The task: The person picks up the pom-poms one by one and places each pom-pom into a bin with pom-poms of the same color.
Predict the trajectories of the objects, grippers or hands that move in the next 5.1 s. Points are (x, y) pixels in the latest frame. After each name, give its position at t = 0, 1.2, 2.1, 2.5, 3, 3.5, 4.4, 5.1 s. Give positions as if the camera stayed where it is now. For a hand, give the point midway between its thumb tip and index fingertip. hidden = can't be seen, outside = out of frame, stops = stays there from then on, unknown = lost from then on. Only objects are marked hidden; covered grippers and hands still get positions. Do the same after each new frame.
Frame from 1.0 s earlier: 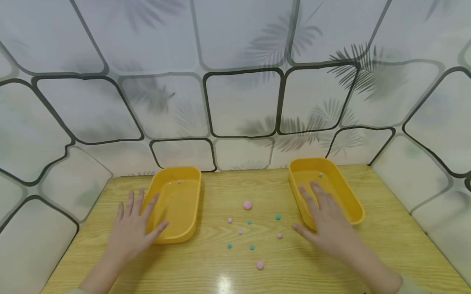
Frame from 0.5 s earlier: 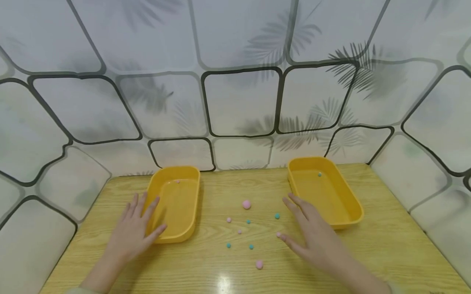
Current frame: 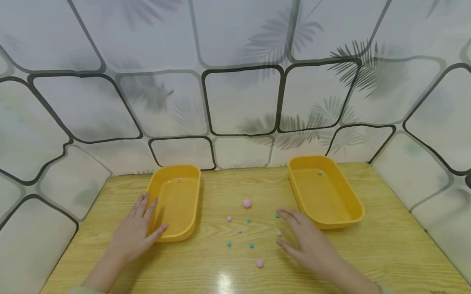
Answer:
small pink pom-pom: (280, 233) (279, 233) (276, 227) (267, 222) (253, 209) (233, 201) (198, 191) (186, 190)
right hand: (277, 225) (276, 232) (274, 227) (266, 221) (251, 209) (231, 201) (197, 191) (185, 190)

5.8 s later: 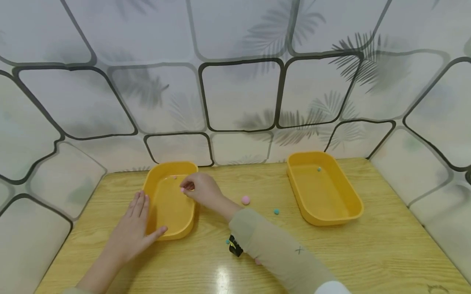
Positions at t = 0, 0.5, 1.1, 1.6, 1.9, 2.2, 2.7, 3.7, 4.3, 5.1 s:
small pink pom-pom: (182, 189) (186, 192) (192, 195) stops
large pink pom-pom: (246, 199) (246, 199) (246, 199) (246, 199) (246, 199) (246, 199) (246, 199) (245, 200) (245, 198) (236, 187)
right hand: (181, 189) (183, 187) (204, 180) (224, 179) (233, 183) (239, 188) (243, 194) (243, 200) (242, 198) (234, 187)

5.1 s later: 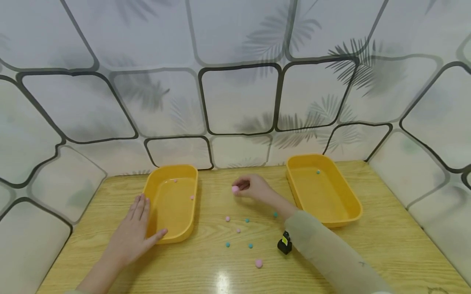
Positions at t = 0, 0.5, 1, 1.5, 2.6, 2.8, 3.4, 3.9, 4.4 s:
large pink pom-pom: (235, 189) (220, 182) (200, 181) (182, 187) (185, 211) stops
right hand: (233, 190) (219, 183) (198, 182) (180, 188) (181, 193) (182, 192) (202, 192) (219, 200) (226, 209)

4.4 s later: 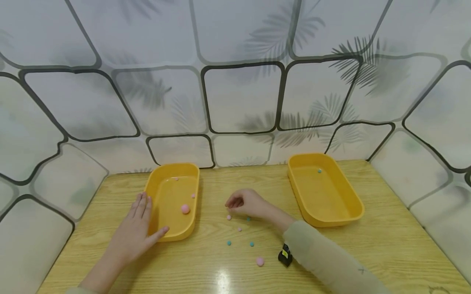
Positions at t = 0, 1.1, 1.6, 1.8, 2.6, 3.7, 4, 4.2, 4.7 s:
small pink pom-pom: (229, 217) (229, 216) (229, 216) (229, 216) (235, 218) (207, 189) (200, 188) (196, 188) (187, 185)
left hand: (159, 212) (159, 212) (159, 212) (159, 212) (160, 232) (161, 215) stops
right hand: (227, 208) (228, 218) (228, 217) (228, 216) (233, 218) (205, 190) (199, 189) (195, 188) (186, 186)

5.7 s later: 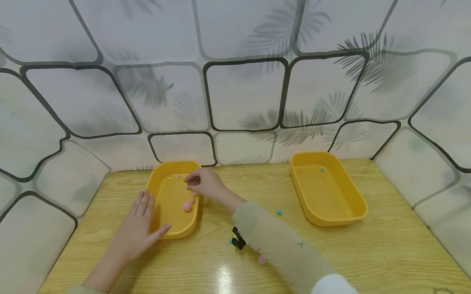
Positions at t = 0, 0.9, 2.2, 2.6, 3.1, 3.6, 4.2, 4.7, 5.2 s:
right hand: (187, 185) (195, 184) (232, 194) (236, 205) (237, 218) (239, 226) stops

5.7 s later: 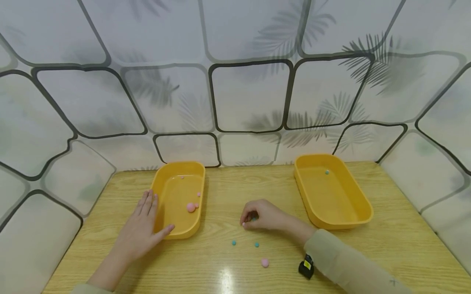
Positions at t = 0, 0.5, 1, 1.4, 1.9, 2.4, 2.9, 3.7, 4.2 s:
tiny pink pom-pom: (244, 224) (239, 212) (228, 201) (217, 194) (205, 188) (194, 186) (190, 187) hidden hidden
right hand: (242, 225) (238, 212) (227, 202) (217, 195) (205, 189) (194, 187) stops

